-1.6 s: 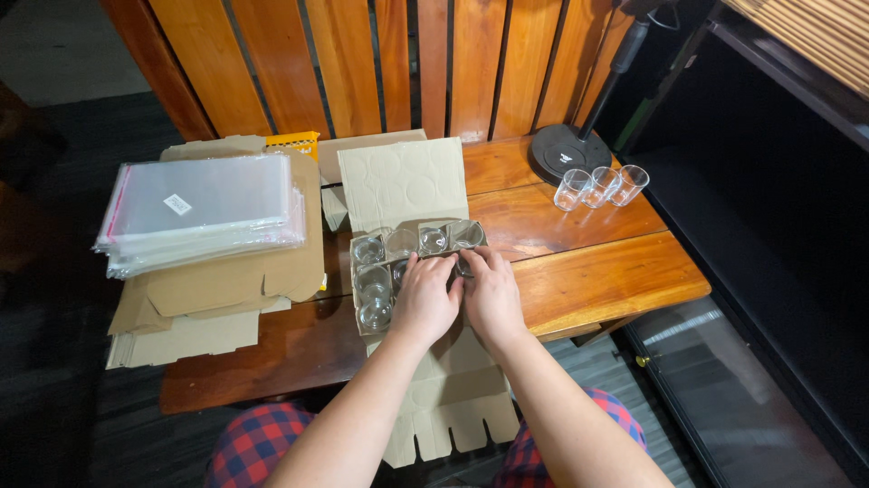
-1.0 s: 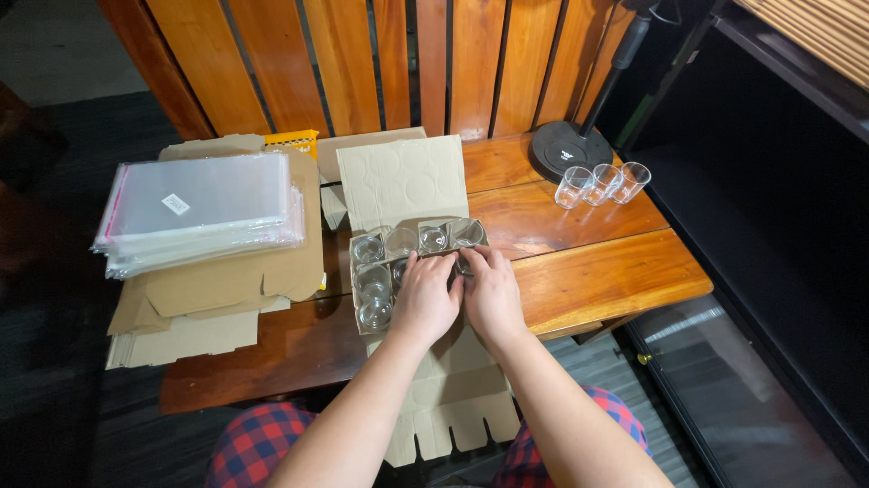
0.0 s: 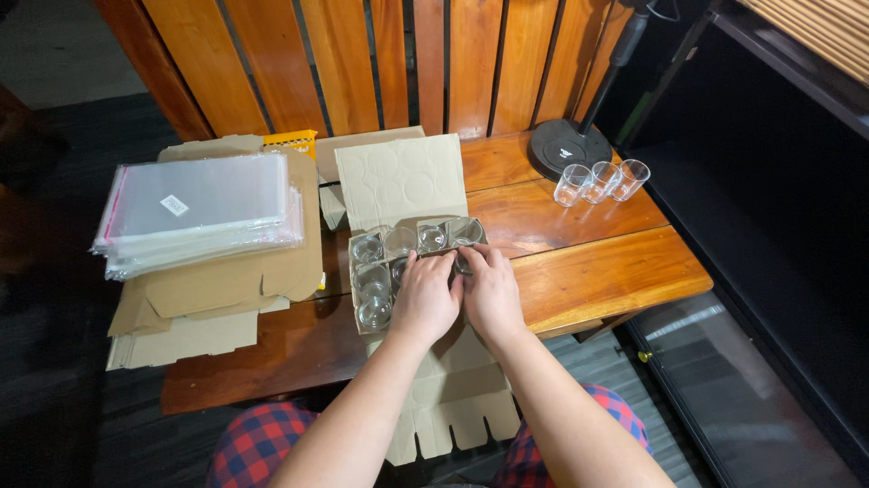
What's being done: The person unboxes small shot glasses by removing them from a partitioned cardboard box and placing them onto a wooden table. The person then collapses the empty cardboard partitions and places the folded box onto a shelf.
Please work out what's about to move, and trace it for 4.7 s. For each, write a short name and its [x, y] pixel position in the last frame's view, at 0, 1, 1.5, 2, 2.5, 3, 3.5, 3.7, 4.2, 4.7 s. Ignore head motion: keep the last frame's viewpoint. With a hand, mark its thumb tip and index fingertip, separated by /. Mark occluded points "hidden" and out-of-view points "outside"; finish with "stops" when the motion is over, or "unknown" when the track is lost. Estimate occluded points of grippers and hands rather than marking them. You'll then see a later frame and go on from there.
clear shot glass: [466, 262] [465, 262] [465, 262] [466, 260] [465, 260] [467, 261] [483, 250] [498, 243] [536, 224] [547, 208]
left hand: [460, 277]/[454, 253] [460, 279]/[454, 251] [460, 279]/[454, 251] [460, 277]/[455, 250] [459, 277]/[456, 251] [453, 272]/[456, 252] [460, 253]/[474, 234] [478, 242]/[475, 228] [535, 218]/[530, 231] [558, 227]/[535, 194]
right hand: [464, 279]/[463, 250] [464, 280]/[463, 249] [463, 280]/[462, 250] [465, 282]/[470, 241] [463, 280]/[467, 247] [465, 281]/[467, 246] [472, 272]/[489, 229] [489, 263]/[510, 221] [529, 248]/[568, 212] [549, 230]/[570, 210]

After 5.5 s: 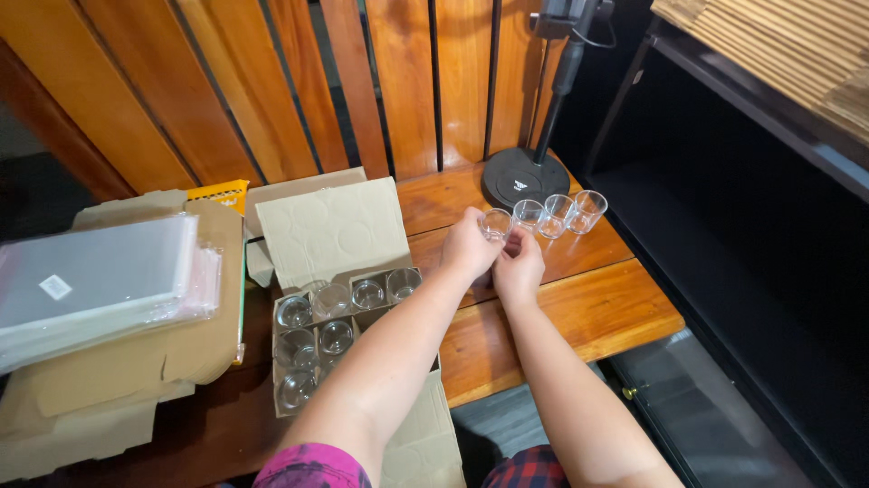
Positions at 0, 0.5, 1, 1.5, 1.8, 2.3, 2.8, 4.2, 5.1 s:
left hand: [500, 243]/[484, 220] [499, 239]/[486, 219] [501, 248]/[476, 213] [379, 296]/[368, 275] [317, 359]/[304, 338] [311, 409]/[308, 376] [316, 408]/[316, 367] [325, 407]/[320, 368] [328, 405]/[321, 368]
right hand: [495, 242]/[511, 230] [499, 238]/[512, 235] [500, 246]/[513, 242] [467, 276]/[478, 271] [420, 300]/[429, 295] [345, 397]/[337, 368] [355, 400]/[341, 364] [343, 411]/[348, 358] [337, 410]/[350, 360]

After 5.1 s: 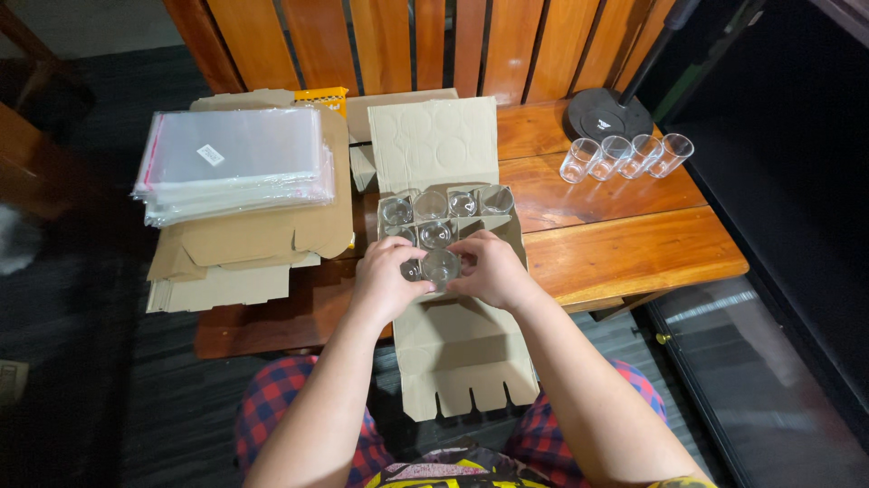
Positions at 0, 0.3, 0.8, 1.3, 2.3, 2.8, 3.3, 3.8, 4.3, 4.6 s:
clear shot glass: [440, 267] [440, 266] [473, 236] [582, 213] [685, 193] [687, 179] stops
left hand: [430, 289]/[424, 258] [431, 287]/[426, 256] [469, 260]/[461, 215] [576, 231]/[573, 195] [689, 202]/[683, 182] [695, 186]/[684, 168] [694, 187]/[680, 171] [707, 211]/[692, 192] [529, 210]/[529, 193] [431, 238]/[428, 222]
right hand: [446, 290]/[454, 252] [447, 289]/[454, 251] [473, 267]/[483, 219] [572, 239]/[607, 197] [684, 201]/[719, 184] [691, 183]/[725, 170] [690, 182]/[719, 170] [710, 196]/[728, 189] [608, 192]/[614, 188] [505, 222]/[510, 211]

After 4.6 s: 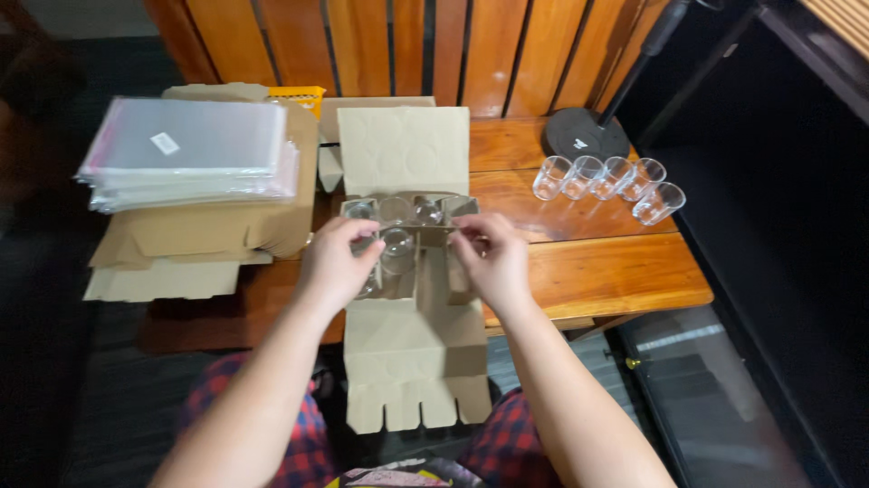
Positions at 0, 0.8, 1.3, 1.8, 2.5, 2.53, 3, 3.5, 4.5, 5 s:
clear shot glass: [396, 247] [396, 242] [392, 244] [395, 249] [396, 249] [396, 248] [397, 246] [428, 226] [572, 204] [628, 211]
left hand: [380, 246]/[379, 229] [382, 251]/[378, 231] [371, 251]/[375, 237] [369, 250]/[374, 239] [370, 254]/[376, 241] [370, 254]/[376, 241] [371, 251]/[378, 238] [406, 228]/[402, 226] [584, 230]/[560, 216] [631, 230]/[615, 205]
right hand: [456, 234]/[461, 223] [395, 263]/[408, 232] [389, 267]/[403, 231] [394, 269]/[406, 234] [397, 269]/[407, 234] [396, 270]/[406, 234] [390, 265]/[403, 234] [413, 244]/[436, 209] [565, 227]/[602, 205] [618, 229]/[650, 215]

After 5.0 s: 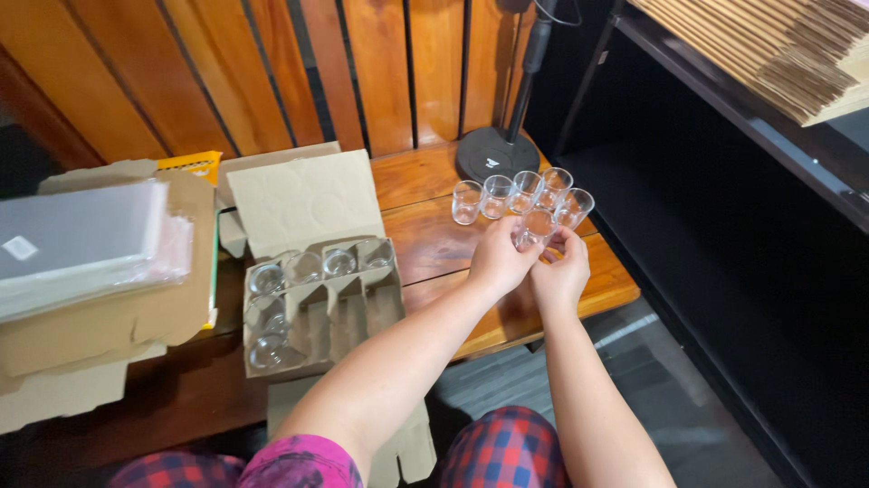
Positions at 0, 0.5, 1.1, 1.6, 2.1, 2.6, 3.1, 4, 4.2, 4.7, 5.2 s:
left hand: [539, 247]/[521, 224] [550, 235]/[533, 213] [533, 235]/[530, 214] [535, 237]/[530, 210] [539, 243]/[526, 229] [477, 285]/[473, 269] [289, 311]/[288, 295] [235, 385]/[237, 356] stops
right hand: [527, 249]/[554, 230] [527, 231]/[558, 219] [527, 233]/[559, 221] [535, 235]/[558, 220] [542, 235]/[562, 233] [559, 243]/[563, 241] [456, 248]/[461, 246] [271, 378]/[271, 346] [271, 379]/[272, 342] [263, 384]/[266, 341] [265, 382]/[267, 344]

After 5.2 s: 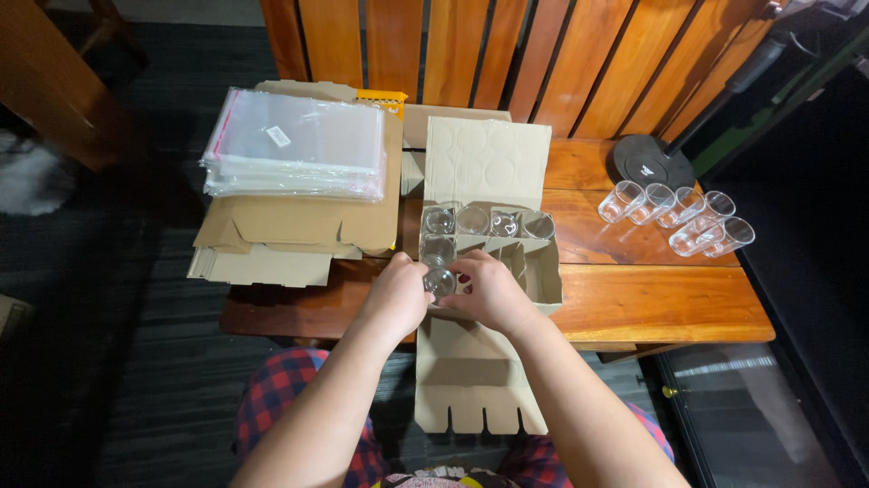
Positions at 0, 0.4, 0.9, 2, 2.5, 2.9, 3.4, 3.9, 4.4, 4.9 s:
clear shot glass: [439, 282] [438, 283] [438, 284] [490, 255] [568, 241] [647, 238] [677, 237] [672, 226] [674, 226] [679, 231]
left hand: [430, 301]/[424, 277] [430, 300]/[423, 276] [429, 302]/[421, 273] [497, 267]/[495, 231] [589, 253]/[533, 225] [653, 257]/[624, 241] [687, 262]/[665, 234] [680, 248]/[660, 221] [694, 241]/[662, 220] [694, 238]/[667, 220]
right hand: [447, 304]/[450, 273] [448, 303]/[449, 274] [448, 307]/[452, 275] [482, 284]/[504, 230] [563, 258]/[601, 232] [631, 256]/[680, 244] [671, 252]/[705, 247] [664, 243]/[685, 237] [673, 242]/[687, 239] [673, 242]/[696, 243]

